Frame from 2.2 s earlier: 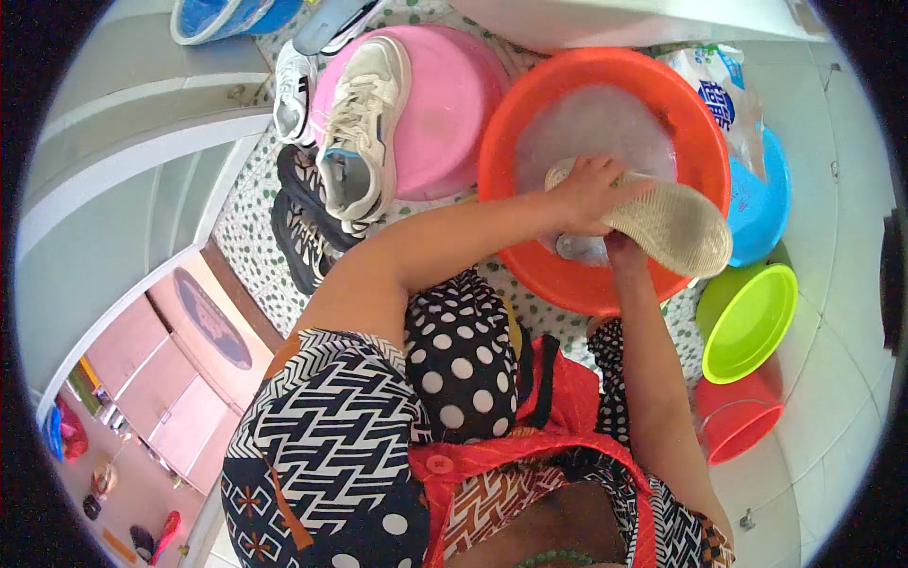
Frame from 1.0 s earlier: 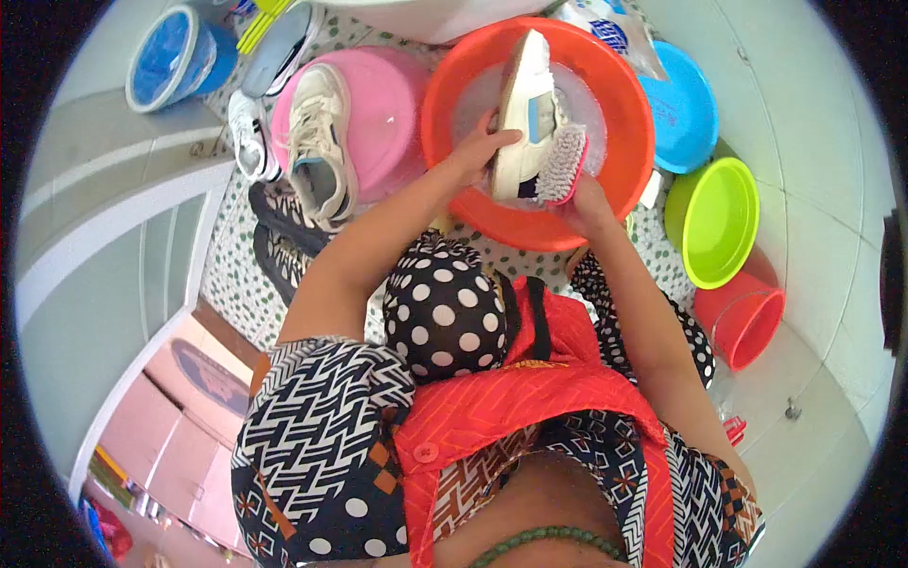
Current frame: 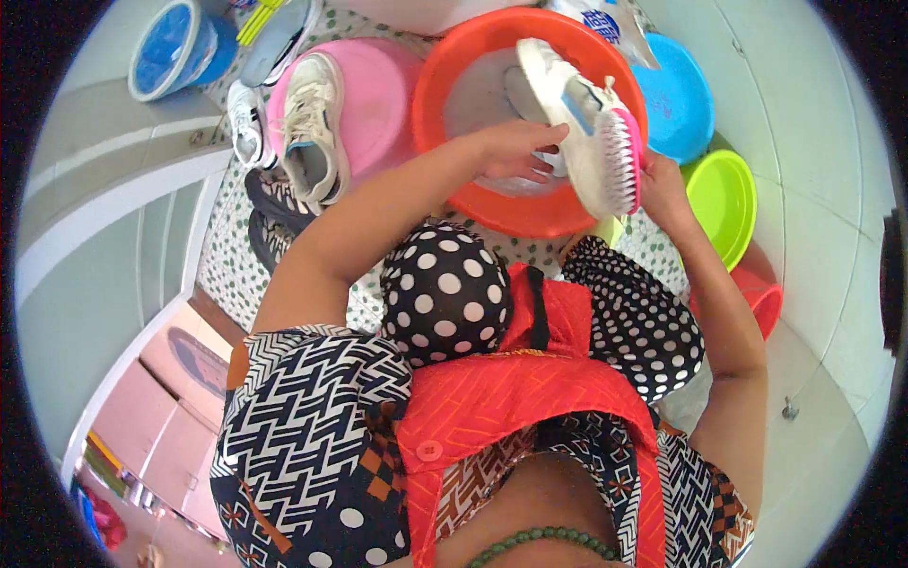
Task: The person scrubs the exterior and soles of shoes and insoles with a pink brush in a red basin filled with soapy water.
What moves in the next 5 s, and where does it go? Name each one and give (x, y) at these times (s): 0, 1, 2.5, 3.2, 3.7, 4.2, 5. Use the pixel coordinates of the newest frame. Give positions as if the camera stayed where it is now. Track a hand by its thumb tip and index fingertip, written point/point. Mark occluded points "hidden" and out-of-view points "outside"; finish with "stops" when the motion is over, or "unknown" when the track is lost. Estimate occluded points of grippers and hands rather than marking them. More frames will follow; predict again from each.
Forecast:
cream sneaker with blue trim: (579, 125) (358, 82) (350, 104) stops
cream sneaker with blue trim: (314, 128) (309, 114) (532, 88) (518, 106) (522, 100) (517, 109) (501, 117)
pink scrub brush: (619, 162) (357, 142) (533, 158) (583, 115) (513, 111) (563, 65) (533, 76)
left hand: (566, 130)/(568, 143) (286, 125)/(302, 106) (516, 71)/(536, 76) (500, 95)/(513, 99) (506, 115)/(516, 112) (517, 111)/(520, 109) (502, 106)/(509, 107)
right hand: (622, 161)/(621, 149) (365, 136)/(370, 131) (547, 159)/(536, 147) (577, 118)/(587, 108) (502, 120)/(510, 97) (554, 64)/(561, 50) (523, 78)/(531, 64)

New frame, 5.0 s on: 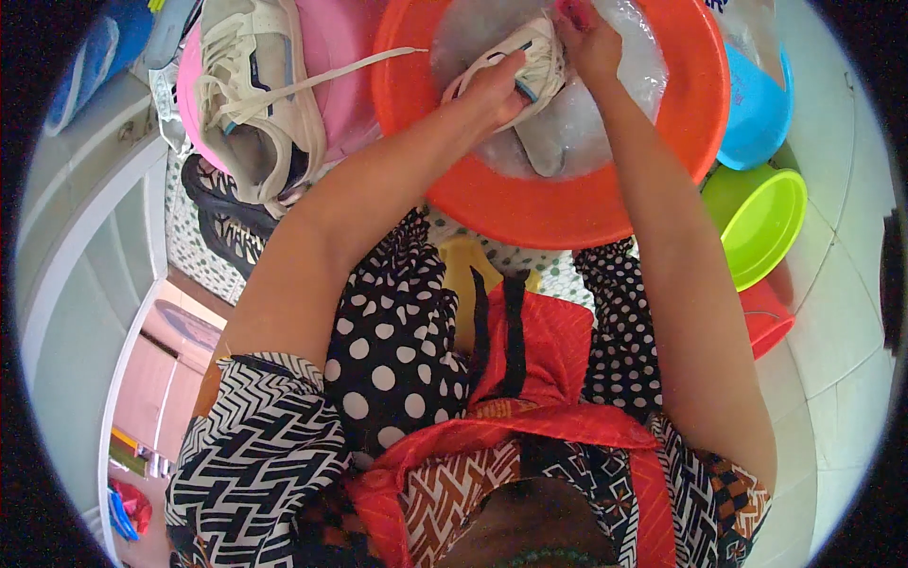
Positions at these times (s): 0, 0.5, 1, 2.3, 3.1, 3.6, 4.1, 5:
cream sneaker with blue trim: (516, 65) (536, 46) (526, 75) (549, 56) (539, 73) (521, 62) (515, 77) (518, 73)
pink scrub brush: (573, 14) (645, 88) (547, 50) (528, 74) (631, 40) (618, 83) (565, 42) (568, 88)
left hand: (520, 50)/(530, 50) (513, 37)/(527, 36) (510, 53)/(536, 55) (499, 42)/(535, 53) (508, 44)/(546, 54) (533, 74)/(519, 74) (556, 125)/(554, 100) (539, 112)/(526, 97)
right hand: (557, 15)/outside (635, 78)/(643, 70) (533, 58)/(547, 36) (515, 83)/(530, 57) (618, 27)/(631, 35) (612, 69)/(610, 56) (551, 52)/(560, 34) (562, 80)/(578, 62)

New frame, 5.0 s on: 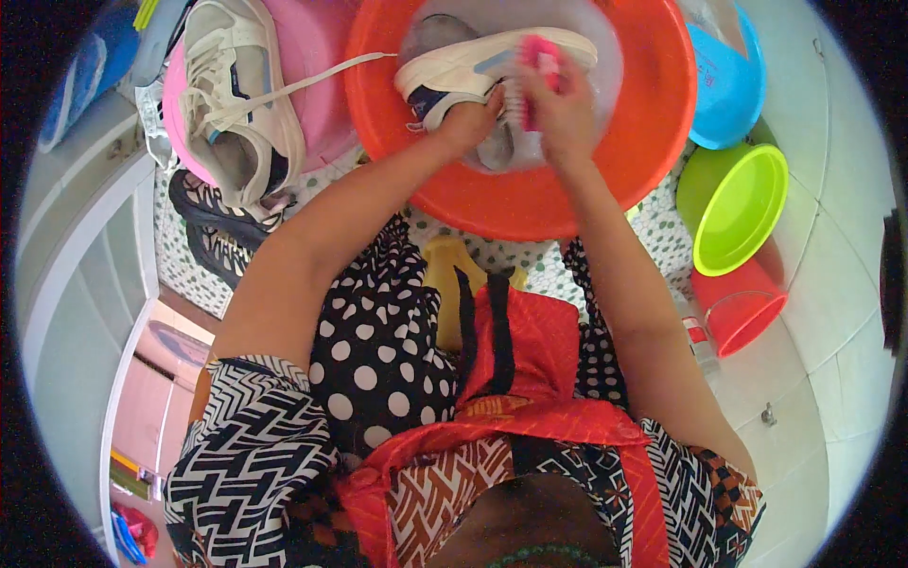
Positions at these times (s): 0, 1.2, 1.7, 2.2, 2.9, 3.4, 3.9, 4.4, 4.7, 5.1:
cream sneaker with blue trim: (485, 71) (486, 71) (477, 77) (487, 71) (495, 46) (490, 58) (502, 61) (479, 49) (482, 78) (478, 77)
pink scrub brush: (532, 80) (560, 111) (504, 27) (596, 60) (509, 92) (551, 14) (587, 80) (489, 89) (510, 11) (597, 30)
left hand: (507, 107)/(494, 94) (492, 92)/(480, 100) (497, 109)/(492, 82) (501, 89)/(495, 87) (490, 63)/(501, 69) (491, 64)/(508, 69) (517, 115)/(483, 82) (468, 76)/(477, 81) (484, 60)/(493, 68) (447, 39)/(480, 46)
right hand: (525, 72)/(541, 54) (553, 99)/(559, 89) (491, 39)/(504, 19) (594, 42)/(597, 42) (516, 96)/(522, 75) (545, 10)/outside (573, 78)/(585, 70) (472, 98)/(486, 70) (505, 15)/outside (580, 33)/(599, 24)

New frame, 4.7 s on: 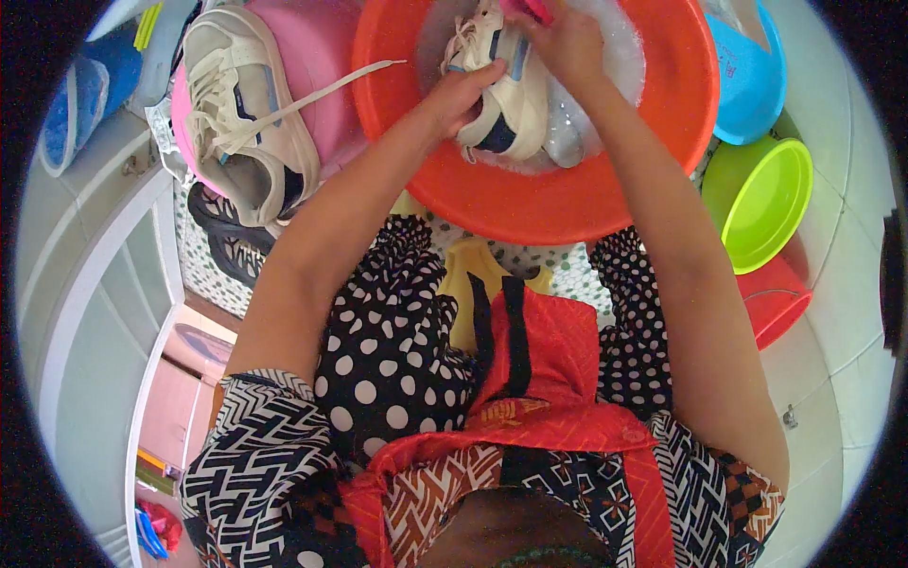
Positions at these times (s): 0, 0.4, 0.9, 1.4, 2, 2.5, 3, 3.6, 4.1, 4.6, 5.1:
cream sneaker with blue trim: (504, 80) (499, 79) (507, 60) (503, 77) (526, 63) (501, 66) (527, 117) (521, 101) (532, 116) (524, 120) (493, 54)
pink scrub brush: (528, 10) (619, 25) (489, 118) outside (619, 57) (591, 11) (508, 66) (595, 74) (500, 22) (549, 67) (653, 75)
left hand: (504, 61)/(514, 69) (465, 42)/(499, 47) (464, 43)/(511, 54) (516, 89)/(521, 95) (498, 58)/(519, 61) (539, 94)/(523, 81) (512, 139)/(520, 123) (501, 48)/(502, 54) (535, 91)/(526, 79) (556, 99)/(559, 69) (482, 12)/(500, 3)
right hand: (523, 14)/outside (602, 29)/(621, 19) (482, 137)/(491, 95) outside (599, 55)/(609, 44) (567, 3)/(566, 0) (496, 76)/(498, 61) (576, 64)/(585, 57) (487, 39)/(490, 10) (535, 87)/(543, 39) (630, 70)/(647, 66)

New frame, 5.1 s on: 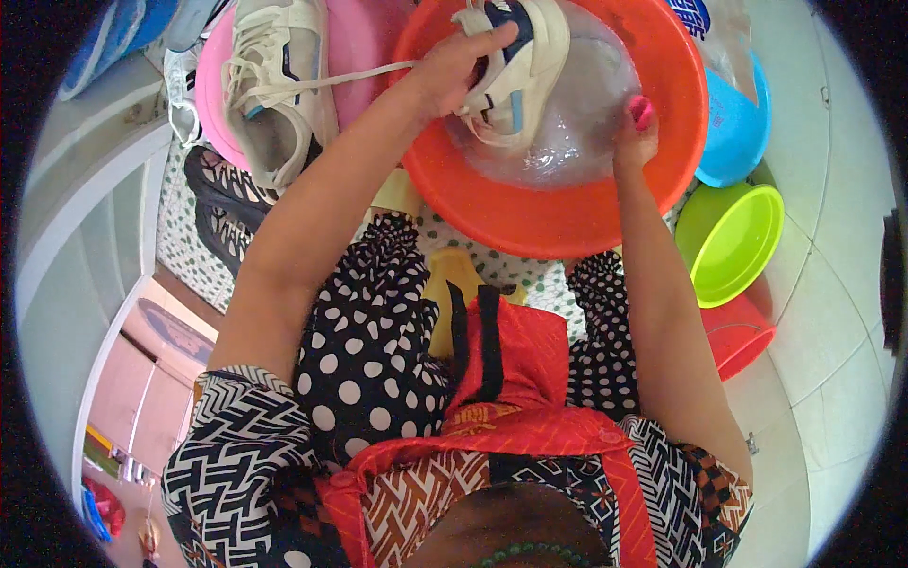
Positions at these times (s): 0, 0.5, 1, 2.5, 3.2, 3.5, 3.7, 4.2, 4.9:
cream sneaker with blue trim: (514, 74) (535, 106) (520, 137) (478, 139) (506, 117) (500, 102) (502, 104) (509, 93) (496, 95)
pink scrub brush: (640, 114) (618, 110) (561, 146) (541, 191) (581, 116) (593, 92) (598, 110) (597, 122) (597, 122)
left hand: (514, 36)/(527, 31) (564, 86)/(573, 67) (535, 198)/(553, 193) (490, 224)/(492, 197) (531, 209)/(526, 194) (520, 167)/(522, 159) (494, 146)/(509, 138) (508, 146)/(511, 131) (509, 141)/(464, 99)
right hand: (620, 107)/(635, 106) (603, 117)/(619, 74) (554, 153)/(560, 124) (529, 194)/(535, 171) (537, 20)/(535, 4) (574, 99)/(586, 82) (583, 126)/(588, 106) (520, 138)/(538, 122) (513, 133)/(526, 131)

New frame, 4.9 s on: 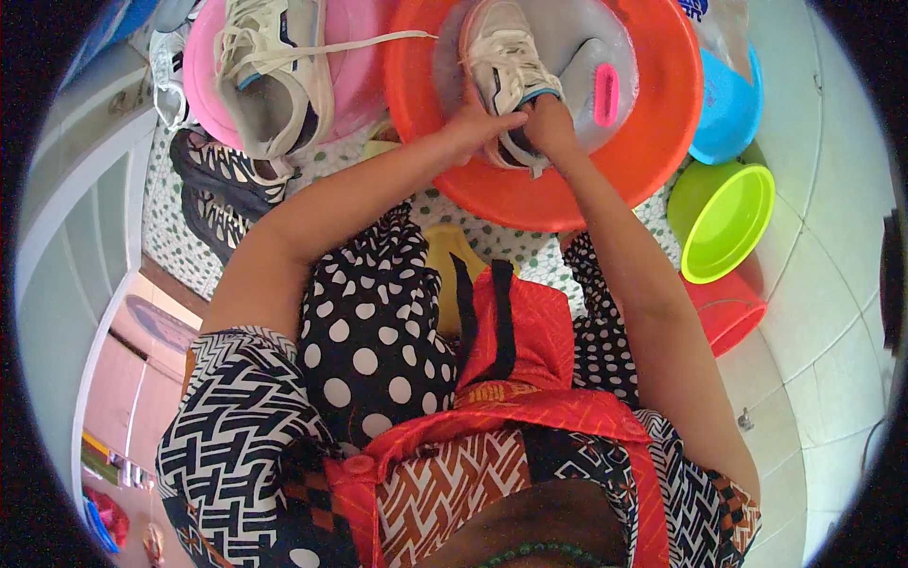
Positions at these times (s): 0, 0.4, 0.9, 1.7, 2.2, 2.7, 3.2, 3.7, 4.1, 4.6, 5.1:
cream sneaker with blue trim: (509, 71) (522, 63) (538, 46) (530, 54) (534, 65) (536, 91) (549, 100) (552, 86) (554, 100) (552, 56) (561, 45)
pink scrub brush: (603, 94) (603, 94) (603, 94) (617, 102) (543, 107) (572, 97) (564, 112) (557, 125) (538, 153) (566, 95) (573, 110)
gray insole with teal underside: hidden (544, 121) (604, 191) (563, 131) stops
left hand: (521, 116)/(476, 74) (509, 88)/(481, 53) (503, 74)/(506, 64) (481, 39)/(480, 37) (497, 63)/(491, 70) (530, 76)/(532, 82) (539, 88)/(539, 97) (528, 75)/(527, 87) (518, 79)/(519, 90) (513, 95)/(514, 104) (559, 80)/(565, 71)
right hand: (523, 110)/(536, 108) (549, 126)/(552, 120) (604, 193)/(601, 182) (603, 103)/(627, 81) (545, 73)/(533, 63) (558, 66)/(538, 60) (559, 144)/(553, 141) (560, 119)/(553, 110) (523, 127)/(513, 122) (565, 75)/(552, 60) (552, 135)/(556, 113)

